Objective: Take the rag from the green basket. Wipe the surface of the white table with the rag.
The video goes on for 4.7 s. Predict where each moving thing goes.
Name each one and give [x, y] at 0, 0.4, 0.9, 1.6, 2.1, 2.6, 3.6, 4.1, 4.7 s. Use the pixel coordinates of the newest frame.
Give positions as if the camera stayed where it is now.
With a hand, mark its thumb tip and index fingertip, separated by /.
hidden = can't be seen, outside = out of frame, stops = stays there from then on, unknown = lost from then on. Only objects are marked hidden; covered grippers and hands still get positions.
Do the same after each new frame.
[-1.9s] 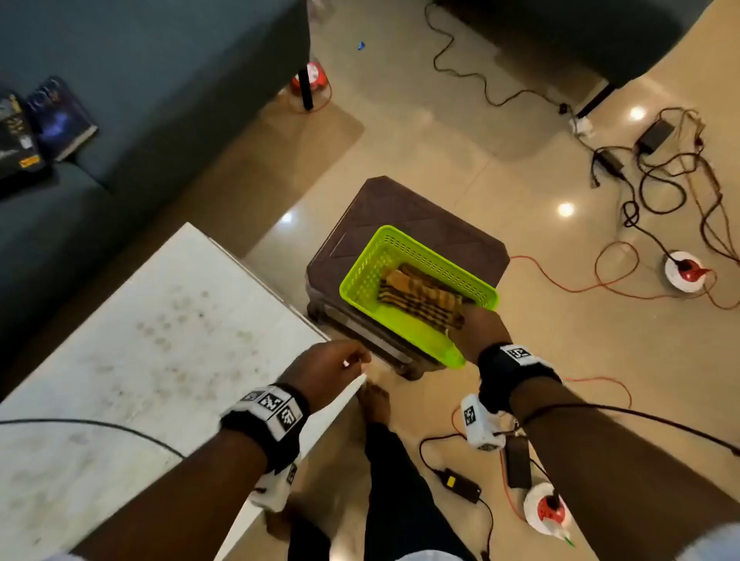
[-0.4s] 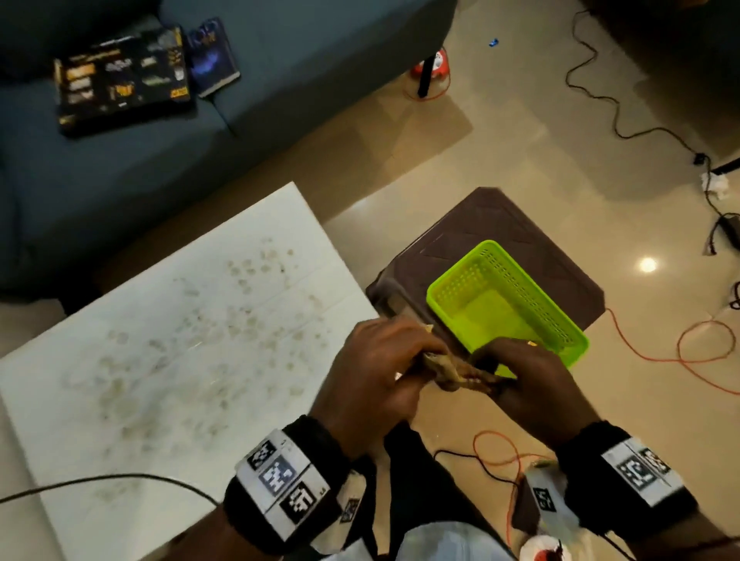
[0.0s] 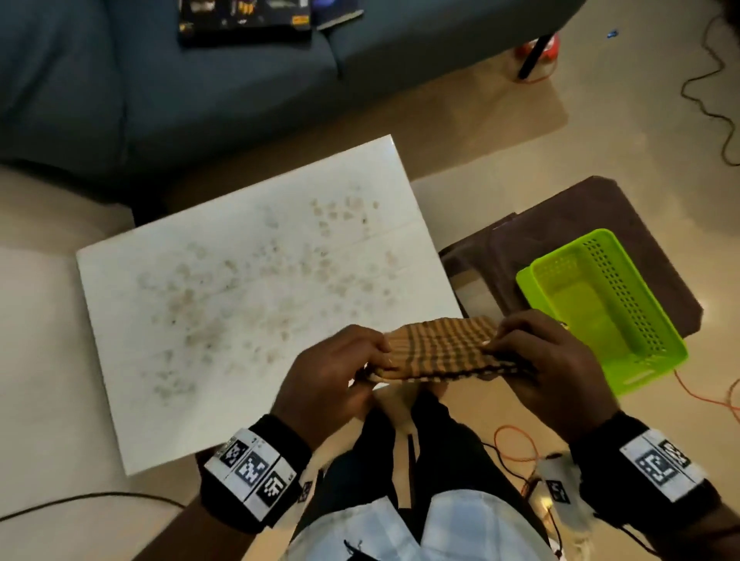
brown checked rag: [442, 349] [417, 383] [419, 319] [410, 298] [422, 313] [420, 337] [361, 348] [331, 351] [327, 363]
left hand: [374, 373]/[385, 366] [378, 409]/[377, 399] [347, 341]/[327, 333] [320, 370]/[340, 380] [319, 372]/[347, 368] [313, 374]/[342, 373] [281, 405]/[301, 382] [265, 407]/[293, 407] [264, 411]/[281, 389]
right hand: [493, 359]/[491, 352] [457, 392]/[439, 375] [437, 298]/[439, 272] [399, 320]/[397, 285] [416, 331]/[406, 308] [423, 355]/[404, 339] [366, 367]/[343, 354] [336, 373]/[314, 360] [337, 379]/[312, 371]

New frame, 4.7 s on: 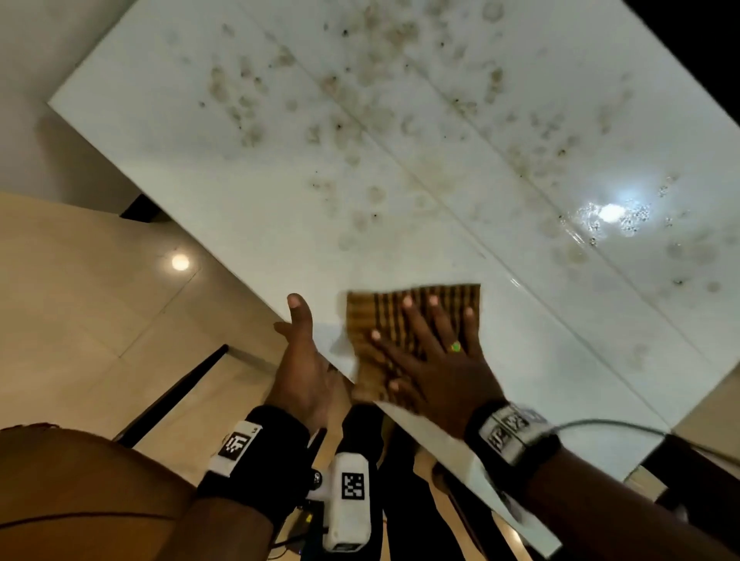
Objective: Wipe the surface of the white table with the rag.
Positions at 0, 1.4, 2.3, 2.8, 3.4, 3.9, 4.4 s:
brown checked rag: [414, 344] [396, 221] [385, 260] [340, 245] [337, 207] [294, 196] [232, 195]
left hand: [298, 301]/[351, 309] [237, 251]/[266, 261] [150, 137]/[167, 213] [124, 140]/[180, 216] [135, 167]/[165, 211] [122, 160]/[196, 203] [3, 68]/[81, 74]
right hand: [398, 374]/[388, 326] [369, 243]/[368, 197] [378, 292]/[354, 251] [338, 277]/[311, 239] [332, 232]/[308, 191] [288, 225]/[265, 181] [230, 225]/[210, 187]

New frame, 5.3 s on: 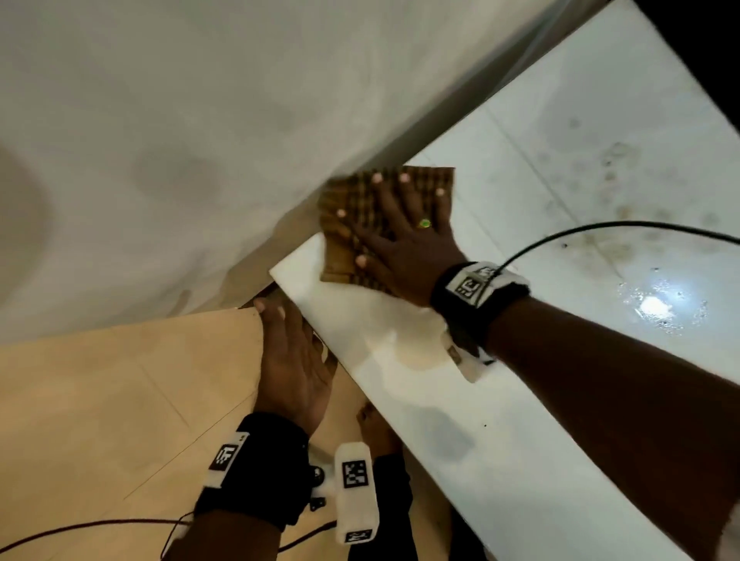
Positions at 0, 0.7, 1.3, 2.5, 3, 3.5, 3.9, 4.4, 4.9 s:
brown checked rag: [385, 227] [367, 318] [459, 349] [340, 302] [402, 272] [452, 310] [543, 449] [528, 488] [510, 495]
left hand: [264, 295]/[308, 276] [262, 291]/[304, 283] [398, 264]/[361, 210] [276, 325]/[299, 309] [327, 375]/[341, 361] [390, 452]/[360, 422] [416, 473]/[426, 440] [445, 494]/[482, 484] outside/[484, 522]
right hand: [361, 255]/[349, 212] [354, 357]/[340, 318] [450, 374]/[444, 329] [339, 349]/[312, 308] [380, 310]/[360, 267] [437, 343]/[414, 299] [539, 474]/[510, 438] [532, 525]/[503, 485] [509, 529]/[481, 495]

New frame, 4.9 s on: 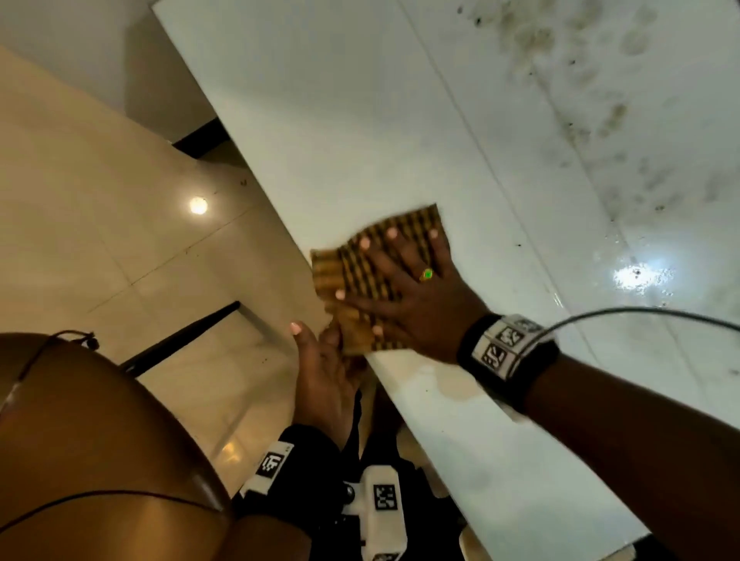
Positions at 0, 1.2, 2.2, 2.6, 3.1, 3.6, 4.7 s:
brown checked rag: [380, 283] [519, 373] [441, 361] [531, 395] [480, 444] [630, 493] [681, 399]
left hand: [294, 312]/[350, 306] [362, 355]/[389, 344] [389, 395]/[412, 377] [405, 403]/[433, 398] [424, 412]/[439, 410] [478, 419]/[400, 385] [512, 293]/[488, 230]
right hand: [374, 315]/[351, 279] [497, 398]/[483, 351] [433, 386]/[419, 348] [521, 423]/[509, 385] [458, 475]/[460, 433] [602, 489]/[643, 472] [642, 379]/[679, 357]

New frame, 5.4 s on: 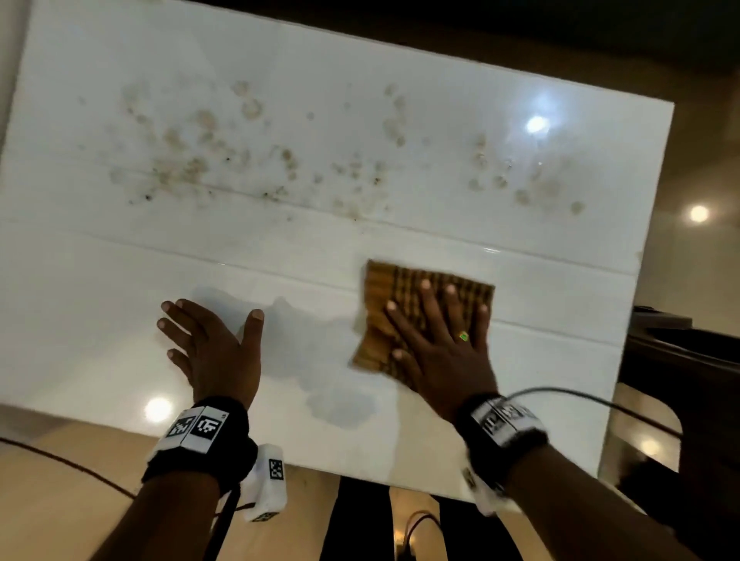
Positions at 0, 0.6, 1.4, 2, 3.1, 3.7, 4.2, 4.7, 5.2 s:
brown checked rag: [424, 325] [439, 295] [343, 286] [306, 237] [113, 191] [137, 232] [123, 237] [97, 218] [132, 124]
left hand: [255, 314]/[184, 305] [257, 316]/[172, 292] [251, 312]/[175, 291] [97, 252]/[22, 243] [40, 242]/[21, 239] unknown
right hand: [400, 351]/[398, 308] [408, 310]/[419, 267] [321, 313]/[321, 272] [275, 252]/[295, 215] [86, 217]/[85, 178] [132, 253]/[113, 214] [115, 269]/[102, 237] [94, 239]/[84, 219] [122, 148]/[116, 125]

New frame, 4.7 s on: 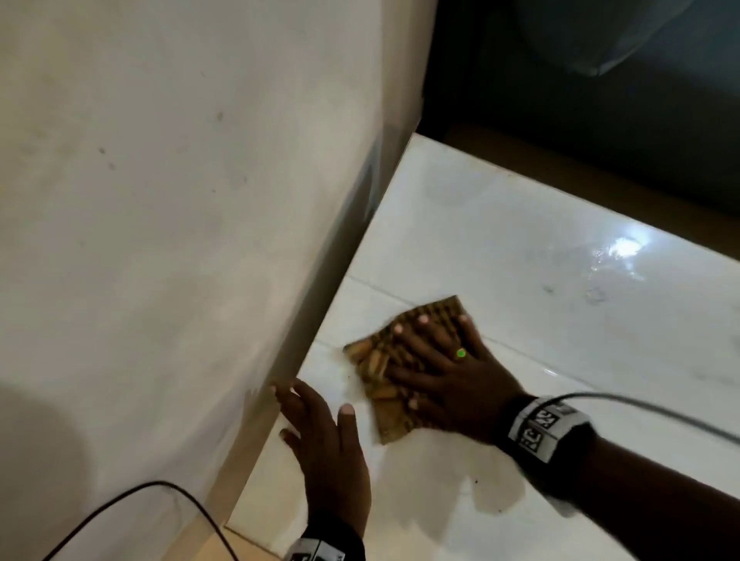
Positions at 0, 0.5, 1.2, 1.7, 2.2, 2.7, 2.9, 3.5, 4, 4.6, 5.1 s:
brown checked rag: [413, 368] [469, 284] [447, 223] [498, 269] [520, 277] [510, 284] [618, 353] outside outside outside outside
left hand: [346, 402]/[293, 377] [411, 323]/[355, 283] [478, 365]/[390, 312] [483, 383]/[386, 294] [454, 329]/[389, 302] [437, 333]/[387, 297] [431, 335]/[383, 297] [554, 338]/[511, 291] [714, 371]/[652, 307] outside/[715, 344] outside
right hand: [412, 394]/[392, 362] [459, 307]/[442, 276] [427, 246]/[417, 211] [482, 291]/[469, 255] [503, 296]/[491, 260] [490, 303]/[481, 268] [600, 370]/[587, 326] [709, 293]/[721, 254] [729, 312]/outside outside outside

